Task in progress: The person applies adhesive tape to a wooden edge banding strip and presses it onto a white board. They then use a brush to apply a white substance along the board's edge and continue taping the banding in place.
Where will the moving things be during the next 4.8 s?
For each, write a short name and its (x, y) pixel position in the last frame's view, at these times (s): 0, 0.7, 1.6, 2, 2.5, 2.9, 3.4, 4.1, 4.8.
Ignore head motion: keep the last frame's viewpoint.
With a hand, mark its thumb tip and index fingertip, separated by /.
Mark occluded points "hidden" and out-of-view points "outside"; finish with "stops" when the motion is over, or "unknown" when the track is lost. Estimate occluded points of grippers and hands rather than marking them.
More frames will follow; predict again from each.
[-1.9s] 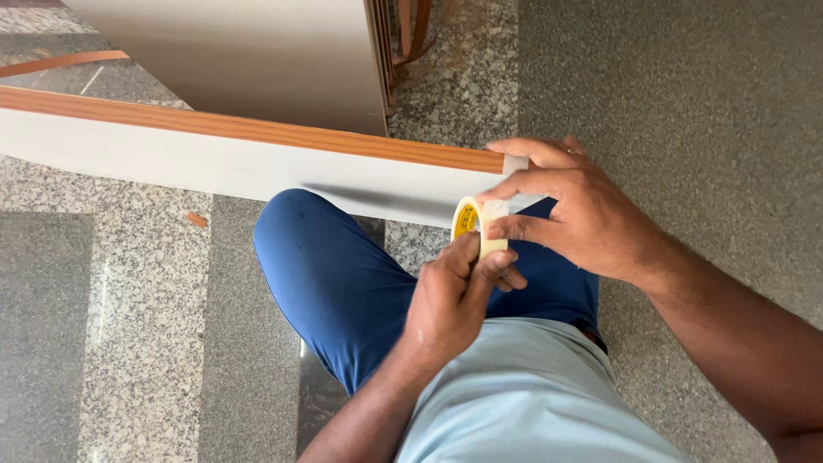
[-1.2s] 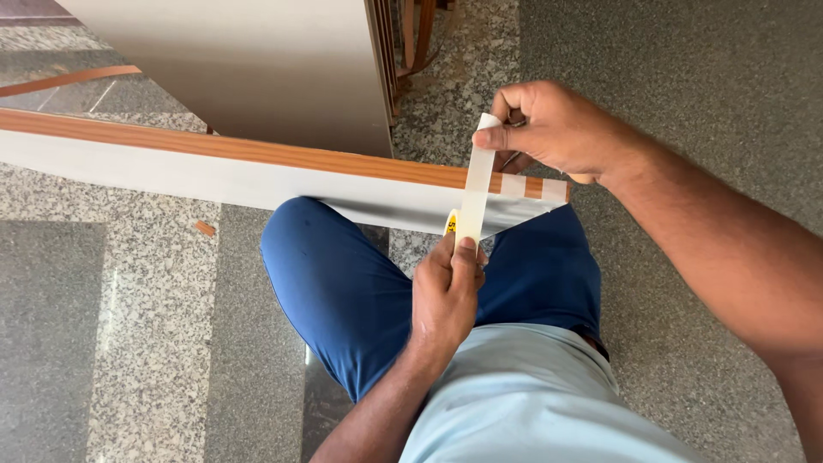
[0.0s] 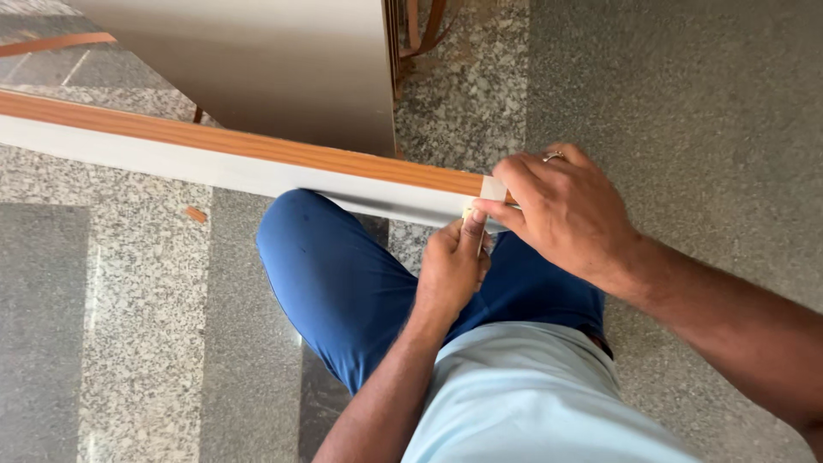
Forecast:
masking tape roll: (473, 221) (470, 245) (453, 218) (463, 220) (460, 218) (462, 219) (401, 196) (314, 86) (305, 35)
white laminated board: (270, 175) (270, 175) (270, 175) (270, 175) (270, 175) (270, 175) (250, 156) (221, 126) (211, 98)
wood-grain edge banding strip: (270, 149) (270, 149) (270, 149) (270, 149) (270, 149) (270, 149) (238, 104) (220, 94) (211, 71)
left hand: (479, 210)/(487, 248) (492, 257)/(483, 274) (454, 223)/(467, 247) (464, 208)/(472, 243) (461, 205)/(471, 240) (455, 207)/(474, 239) (451, 225)/(425, 221) (362, 149)/(335, 107) (359, 99)/(332, 49)
right hand: (482, 211)/(506, 186) (475, 234)/(474, 160) (467, 144)/(481, 145) (457, 180)/(448, 173) (462, 199)/(482, 190) (458, 205)/(483, 179) (478, 185)/(507, 138) (524, 195)/(557, 159) (519, 127)/(554, 105)

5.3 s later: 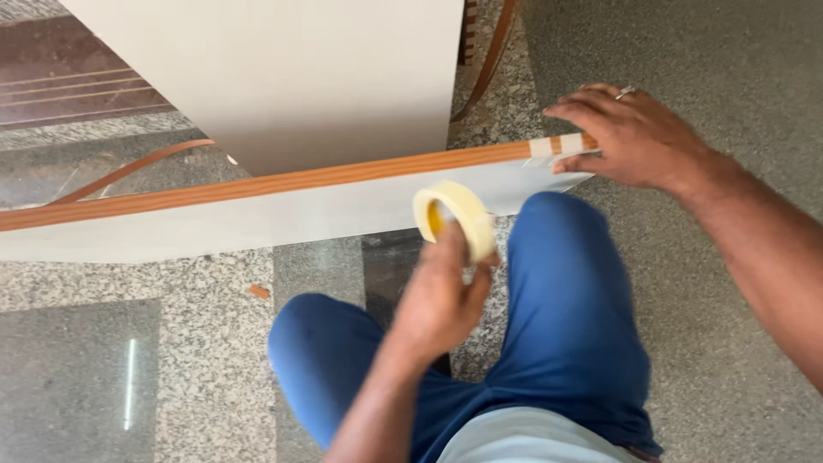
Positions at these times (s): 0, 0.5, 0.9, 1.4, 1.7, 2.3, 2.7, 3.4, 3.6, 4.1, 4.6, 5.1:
masking tape roll: (454, 223) (494, 209) (510, 198) (497, 185) (489, 183) (490, 186) (488, 187) (442, 233) (443, 240) (489, 203) (468, 194) (464, 201)
white laminated board: (283, 216) (345, 194) (345, 194) (345, 194) (345, 194) (345, 194) (345, 194) (354, 196) (342, 199) (339, 205) stops
wood-grain edge banding strip: (283, 183) (328, 164) (328, 164) (328, 164) (328, 164) (328, 164) (328, 164) (325, 165) (311, 168) (308, 183) stops
left hand: (484, 263)/(472, 222) (521, 226)/(521, 223) (541, 219)/(541, 224) (504, 179)/(518, 206) (494, 185)/(512, 197) (488, 172)/(503, 203) (488, 168)/(506, 199) (450, 231)/(458, 243) (453, 241)/(461, 256) (513, 222)/(517, 219) (475, 193)/(493, 210) (469, 191)/(482, 220)
right hand: (554, 174)/(549, 108) (549, 191)/(537, 103) (537, 194)/(523, 158) (497, 116)/(499, 120) (481, 122)/(493, 117) (467, 154)/(450, 144) (487, 171)/(497, 143) (477, 163)/(480, 134) (475, 165)/(483, 138) (507, 198)/(494, 162) (461, 124)/(464, 127) (458, 155)/(455, 145)

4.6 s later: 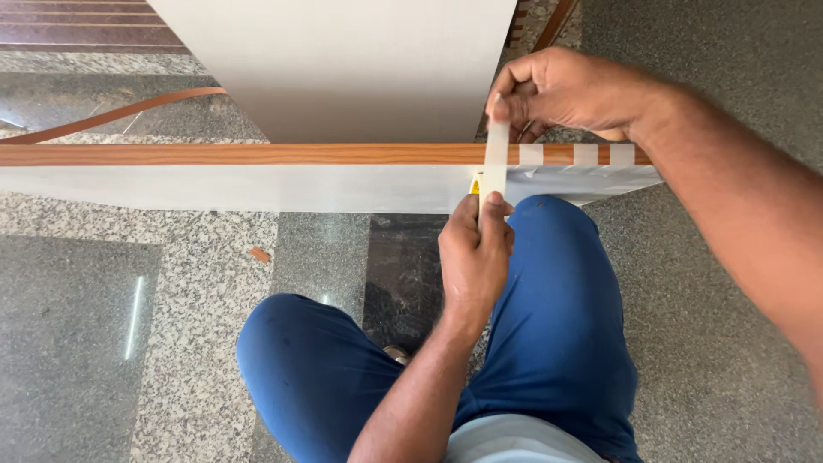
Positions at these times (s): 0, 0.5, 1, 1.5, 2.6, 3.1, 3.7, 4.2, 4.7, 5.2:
masking tape roll: (486, 193) (480, 200) (482, 198) (483, 192) (333, 221) (215, 224) (228, 218) (204, 215) (206, 212) (438, 243)
white laminated board: (341, 185) (341, 185) (341, 185) (341, 185) (310, 176) (340, 183) stops
wood-grain edge banding strip: (309, 154) (309, 154) (309, 154) (309, 154) (309, 154) (177, 167) (140, 103) (234, 154) (221, 153) (280, 158)
left hand: (494, 193)/(509, 215) (486, 190)/(496, 222) (488, 185)/(497, 221) (477, 183)/(498, 210) (354, 219)/(348, 217) (231, 210)/(243, 211) (250, 207)/(258, 209) (221, 196)/(215, 184) (233, 191)/(207, 185) (458, 270)/(461, 266)
right hand: (490, 115)/(492, 119) (481, 149)/(480, 138) (476, 141)/(470, 130) (476, 180)/(503, 127) (476, 151)/(492, 113) (246, 173)/(249, 133) (214, 125)/(218, 103) (252, 130)/(260, 102) (282, 101)/(298, 89) (494, 131)/(489, 128)

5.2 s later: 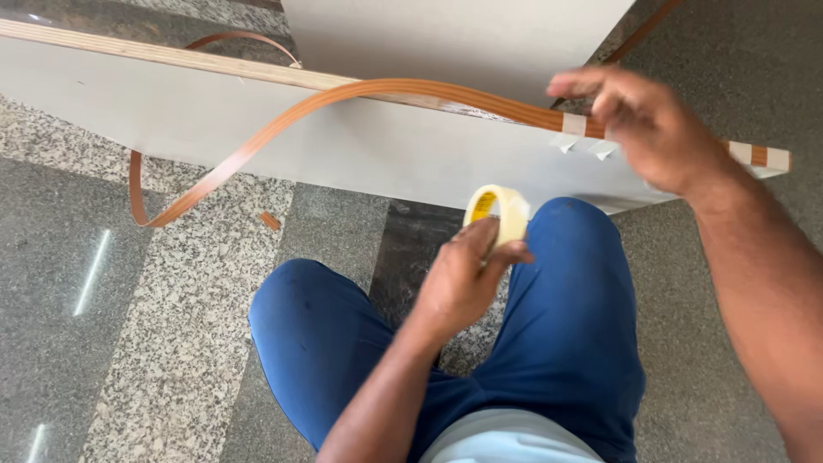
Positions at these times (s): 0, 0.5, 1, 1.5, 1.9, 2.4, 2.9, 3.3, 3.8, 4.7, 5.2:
masking tape roll: (496, 219) (541, 198) (519, 183) (508, 175) (517, 171) (509, 174) (433, 264) (451, 296) stops
white laminated board: (379, 147) (379, 147) (379, 147) (379, 147) (379, 147) (379, 147) (394, 150) (382, 159) (343, 150) (415, 140) (376, 146)
wood-grain edge banding strip: (354, 89) (354, 89) (354, 89) (354, 89) (354, 89) (354, 89) (374, 90) (366, 107) (434, 135) (409, 70) (373, 90)
left hand: (515, 245)/(513, 244) (561, 197)/(553, 212) (525, 190)/(534, 208) (511, 159)/(519, 197) (518, 155)/(528, 191) (504, 165)/(523, 190) (454, 262)/(444, 269) (460, 232)/(463, 230) outside outside (433, 288)/(312, 235)
right hand: (602, 107)/(573, 115) (582, 119)/(573, 122) (529, 102)/(540, 102) (496, 126)/(482, 133) (523, 157)/(533, 126) (511, 159)/(538, 121) (509, 160)/(541, 120) (514, 162)/(538, 116) (511, 169)/(518, 118) (526, 143)/(546, 86) (511, 155)/(524, 106)

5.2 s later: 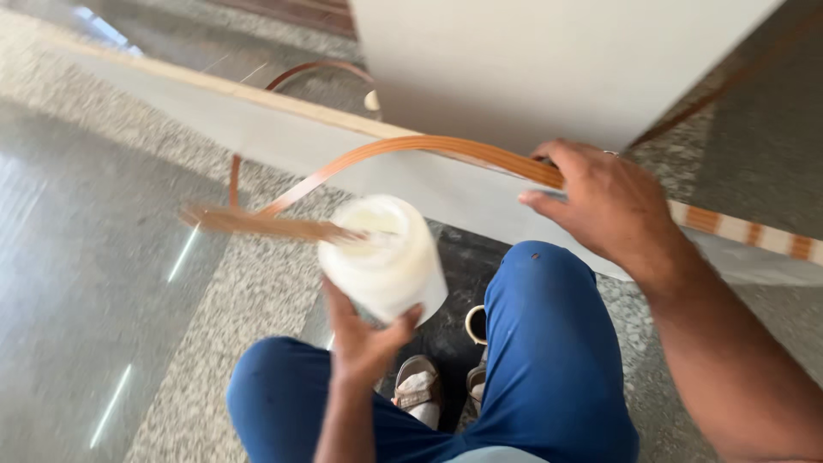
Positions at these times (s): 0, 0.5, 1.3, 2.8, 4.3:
white laminated board: (418, 177) (430, 198) (363, 154) (379, 179) (399, 166)
wood-grain edge banding strip: (399, 143) (380, 163) (414, 156) (362, 128) hidden
white glue jar: (383, 260) (375, 272) (369, 294) stops
wooden glue applicator stick: (276, 226) (343, 264) (333, 290) (333, 290) (364, 295)
left hand: (418, 305)/(341, 247) (405, 292)/(350, 271) (393, 358)/(376, 354) (196, 54)/(199, 42) (357, 306)/(360, 295)
right hand: (521, 202)/(545, 158) (534, 203)/(563, 181) (549, 206)/(579, 182) (537, 222)/(580, 195) (539, 183)/(560, 170)

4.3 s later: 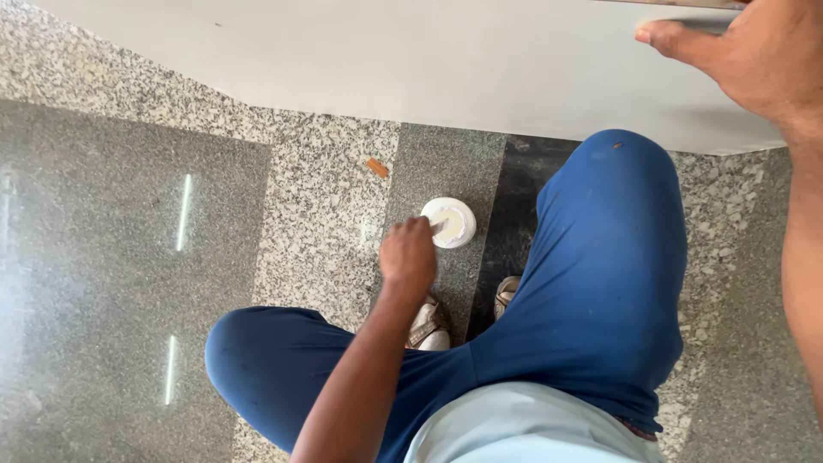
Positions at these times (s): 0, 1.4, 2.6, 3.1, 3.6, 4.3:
white laminated board: (476, 64) (481, 58) hidden hidden (343, 60) (352, 46)
wooden glue applicator stick: (433, 230) (430, 253) outside (86, 5) (120, 22) (85, 29)
left hand: (425, 244)/(424, 233) (406, 271)/(402, 266) (111, 41)/(76, 9) (130, 61)/(104, 33) (135, 77)/(125, 47) (107, 96)/(103, 84)
right hand: (661, 45)/(683, 25) (684, 24)/(684, 39) unknown

